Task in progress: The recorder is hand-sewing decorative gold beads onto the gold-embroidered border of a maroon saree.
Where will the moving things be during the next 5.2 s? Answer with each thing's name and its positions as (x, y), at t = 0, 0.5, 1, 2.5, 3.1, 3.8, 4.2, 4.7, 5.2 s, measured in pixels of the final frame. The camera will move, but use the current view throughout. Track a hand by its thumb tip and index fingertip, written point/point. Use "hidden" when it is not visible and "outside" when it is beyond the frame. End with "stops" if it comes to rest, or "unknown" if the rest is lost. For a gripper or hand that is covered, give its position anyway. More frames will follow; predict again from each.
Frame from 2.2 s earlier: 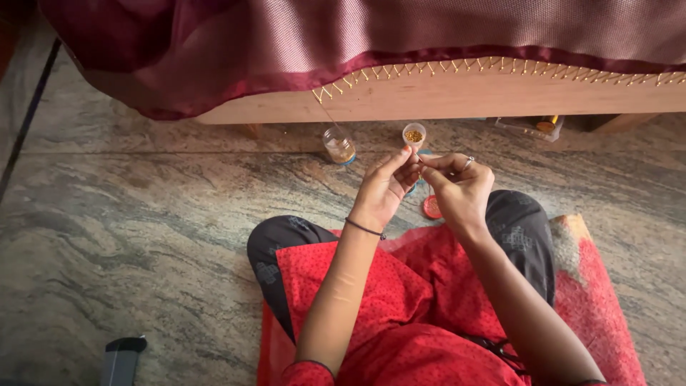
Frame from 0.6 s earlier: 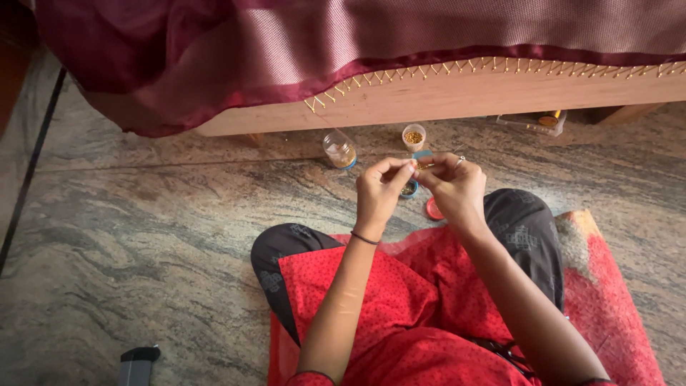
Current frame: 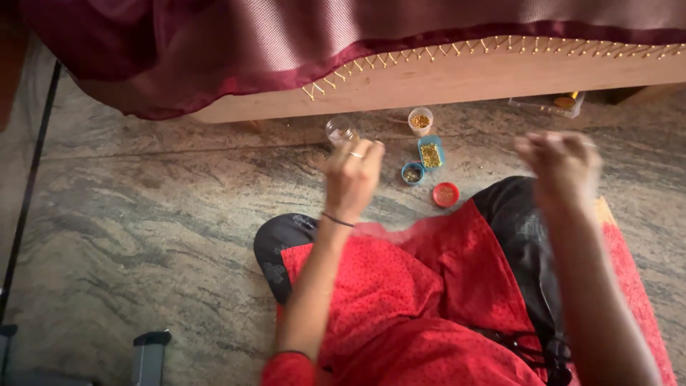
sewing needle with maroon thread: (519, 144) (443, 140) (364, 137) (428, 149) (543, 168) (549, 159) (521, 161) (459, 168) (458, 172)
left hand: (377, 150)/(378, 151) (290, 113)/(290, 108) (307, 126)/(311, 112) (303, 128)/(315, 120) (452, 184)/(450, 185) (456, 155)/(449, 155) (446, 151)/(449, 154) (437, 159)/(449, 158) (429, 166)/(441, 163)
right hand: (541, 136)/(548, 136) (650, 240)/(654, 226) (369, 142)/(364, 132) (422, 166)/(432, 146) (540, 173)/(544, 170) (539, 168)/(539, 167) (526, 170)/(526, 168) (469, 175)/(470, 166) (469, 178)/(469, 176)

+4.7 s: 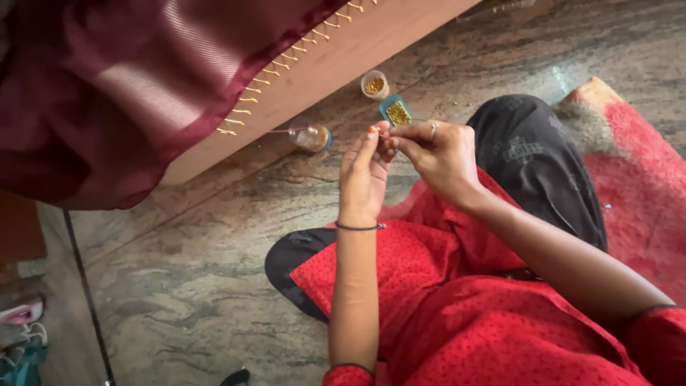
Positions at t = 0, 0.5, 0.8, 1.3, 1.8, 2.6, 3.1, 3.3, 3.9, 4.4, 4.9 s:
sewing needle with maroon thread: (386, 136) (385, 142) (385, 145) (387, 147) (383, 149) (372, 152) (362, 155) (357, 151) (353, 151) (381, 239) hidden
left hand: (369, 134)/(381, 127) (366, 143)/(378, 135) (367, 145)/(381, 137) (369, 147)/(382, 141) (365, 147)/(378, 141) (352, 148)/(364, 145) (351, 152)/(358, 150) (349, 152)/(353, 148) (357, 153)/(352, 153) (376, 149)/(375, 144) (349, 114)/(354, 109)
right hand: (398, 139)/(395, 130) (397, 142)/(396, 141) (395, 146)/(393, 146) (397, 148)/(397, 148) (393, 148)/(390, 147) (382, 157)/(379, 154) (368, 152)/(366, 148) (361, 153)/(357, 142) (360, 149)/(353, 142) (391, 241)/(392, 243) (457, 278)/(454, 281)

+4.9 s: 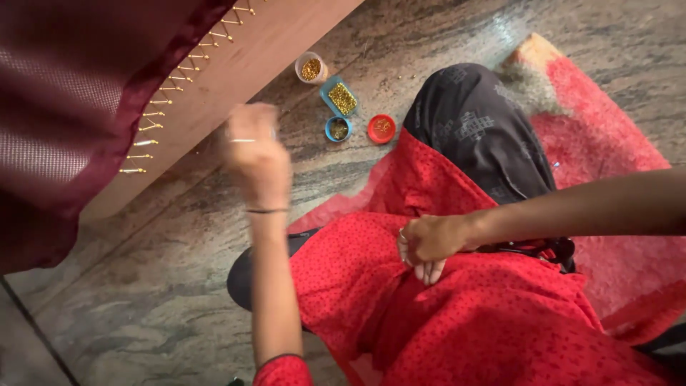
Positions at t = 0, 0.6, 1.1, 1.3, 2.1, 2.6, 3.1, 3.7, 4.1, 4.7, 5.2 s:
sewing needle with maroon thread: hidden hidden (299, 116) (283, 113) (276, 113) (285, 132) (272, 150) (272, 155) (270, 140) (268, 153) (266, 157)
left hand: (265, 116)/(271, 110) (383, 137)/(380, 130) (306, 162)/(302, 161) (316, 172)/(302, 150) (312, 168)/(296, 148) (325, 154)/(323, 154) (276, 145)/(284, 142) (275, 149)/(279, 144) (261, 141)/(267, 132) (255, 152)/(266, 137) (256, 154)/(267, 141)
right hand: (412, 262)/(409, 265) (387, 193)/(376, 192) (305, 117)/(297, 117) (289, 117)/(287, 110) (286, 121)/(288, 123) (289, 140)/(290, 134) (274, 146)/(273, 141) (285, 149)/(273, 146) (278, 143)/(272, 136) (280, 157)/(279, 154) (278, 160)/(278, 156)

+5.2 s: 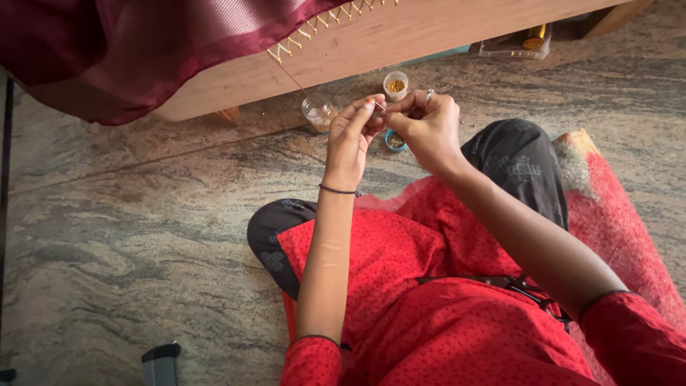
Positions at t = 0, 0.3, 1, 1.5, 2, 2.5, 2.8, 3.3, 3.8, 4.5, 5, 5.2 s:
sewing needle with maroon thread: (381, 107) (380, 109) (381, 114) (375, 115) (393, 240) (332, 98) (299, 122) (308, 152) (361, 250) (353, 229) (372, 146) (344, 99)
left hand: (367, 104)/(380, 99) (366, 105)/(377, 101) (366, 108)/(375, 105) (371, 117)/(374, 114) (308, 100)/(306, 96) (289, 117)/(286, 105) (278, 122)/(274, 108) (280, 132)/(279, 121) (277, 90)/(273, 86) (288, 87)/(295, 84) (295, 83)/(295, 76) (294, 83)/(294, 72)
right hand: (390, 114)/(390, 112) (388, 115)/(389, 114) (386, 118)/(386, 116) (378, 116)/(376, 109) (402, 255)/(404, 260) (338, 112)/(336, 109) (304, 124)/(306, 124) (317, 157)/(319, 154) (369, 256)/(368, 254) (363, 240)/(366, 236) (372, 155)/(372, 137) (356, 102)/(352, 96)

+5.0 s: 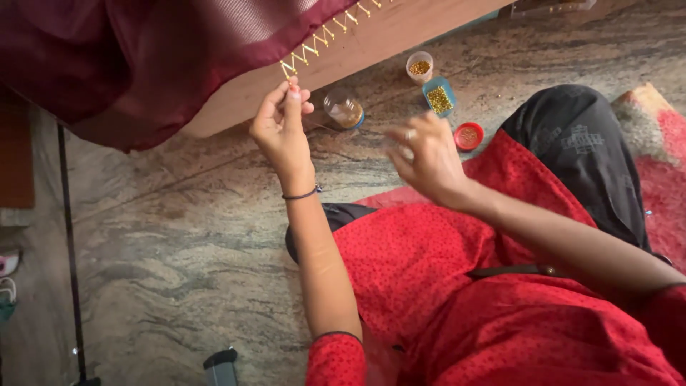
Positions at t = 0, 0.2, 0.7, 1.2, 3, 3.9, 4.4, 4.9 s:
sewing needle with maroon thread: (386, 144) (349, 99) (305, 93) (303, 92) hidden (343, 47) (312, 22) outside
left hand: (293, 88)/(293, 79) (292, 89)/(291, 76) (293, 91)/(290, 79) (290, 91)/(287, 79) (292, 94)/(293, 71) (280, 82)/(283, 76) (275, 69)/(274, 64) (279, 71)/(283, 67)
right hand: (387, 153)/(385, 134) (362, 100)/(357, 94) (313, 96)/(311, 89) (314, 100)/(314, 98) unknown

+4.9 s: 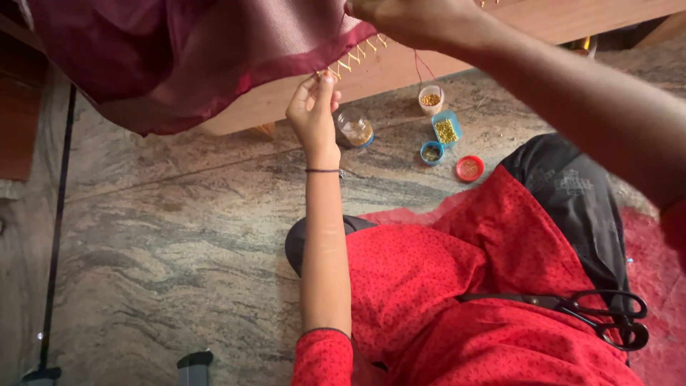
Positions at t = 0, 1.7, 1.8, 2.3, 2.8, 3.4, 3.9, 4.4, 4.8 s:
sewing needle with maroon thread: (346, 9) hidden (327, 8) outside outside hidden hidden hidden outside
left hand: (325, 76)/(328, 73) (317, 77)/(311, 75) (316, 79)/(313, 76) (318, 80)/(314, 82) (323, 83)/(315, 91) (315, 81)/(320, 78) (316, 80)/(320, 83) (324, 80)/(324, 86) (329, 82)/(323, 88)

